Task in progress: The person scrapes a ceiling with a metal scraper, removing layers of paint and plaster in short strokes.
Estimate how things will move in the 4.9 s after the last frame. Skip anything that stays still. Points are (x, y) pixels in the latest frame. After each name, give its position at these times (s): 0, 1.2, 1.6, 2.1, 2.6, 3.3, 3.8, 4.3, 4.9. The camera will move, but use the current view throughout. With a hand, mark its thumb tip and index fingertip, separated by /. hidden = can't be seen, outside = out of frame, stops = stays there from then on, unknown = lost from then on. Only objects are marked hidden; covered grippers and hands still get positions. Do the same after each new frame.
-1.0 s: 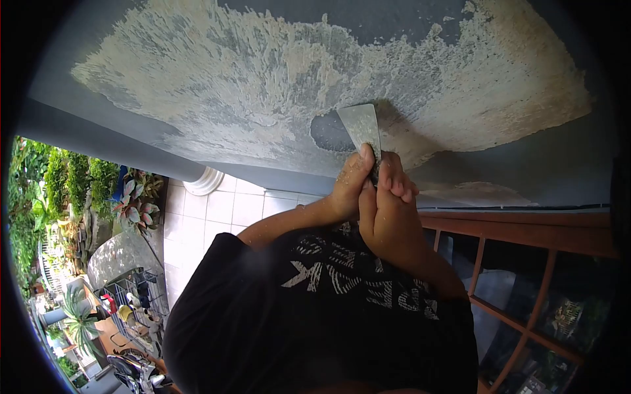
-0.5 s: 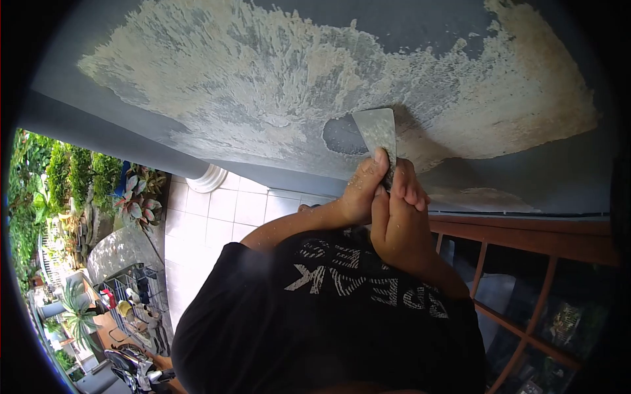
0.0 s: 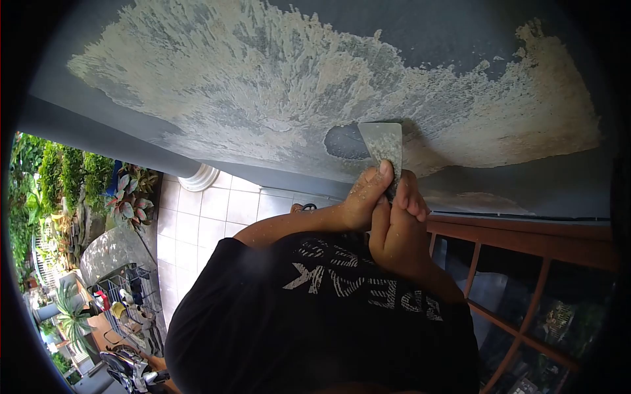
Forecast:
metal paint scraper: (385, 154) (382, 152) (384, 153) (390, 160) (395, 170) (375, 176) (382, 172) (396, 151) (378, 145)
left hand: (381, 158)/(399, 206) (383, 160)/(397, 204) (383, 160)/(397, 203) (388, 166)/(401, 205) (400, 176)/(409, 208) (375, 178)/(385, 204) (383, 175)/(392, 202) (401, 159)/(415, 187) (383, 154)/(397, 190)
right hand: (381, 208)/(385, 178) (381, 204)/(385, 196) (384, 203)/(386, 196) (387, 215)/(391, 201) (388, 211)/(379, 211) (368, 209)/(369, 190) (375, 202)/(377, 187) (383, 196)/(375, 193) (368, 196)/(359, 183)

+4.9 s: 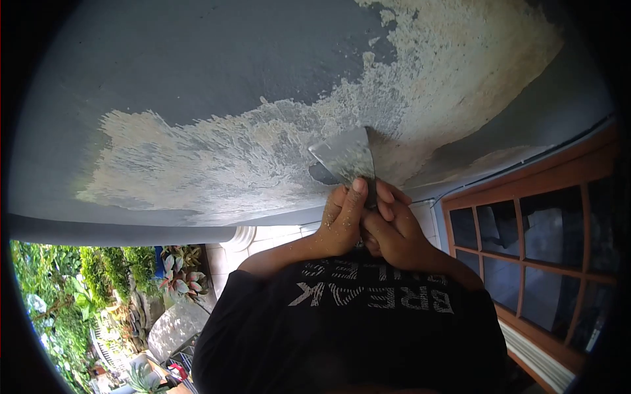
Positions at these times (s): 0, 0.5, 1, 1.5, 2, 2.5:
metal paint scraper: (353, 167) (354, 151) (398, 187) (385, 190) (382, 190) (381, 187)
left hand: (356, 176)/(386, 201) (359, 167)/(395, 190) (399, 189)/(411, 213) (386, 194)/(404, 214) (383, 194)/(400, 213) (381, 192)/(400, 209)
right hand: (364, 216)/(353, 207) (366, 208)/(365, 207) (394, 211)/(392, 205) (388, 221)/(387, 200) (386, 218)/(384, 201) (388, 216)/(387, 203)

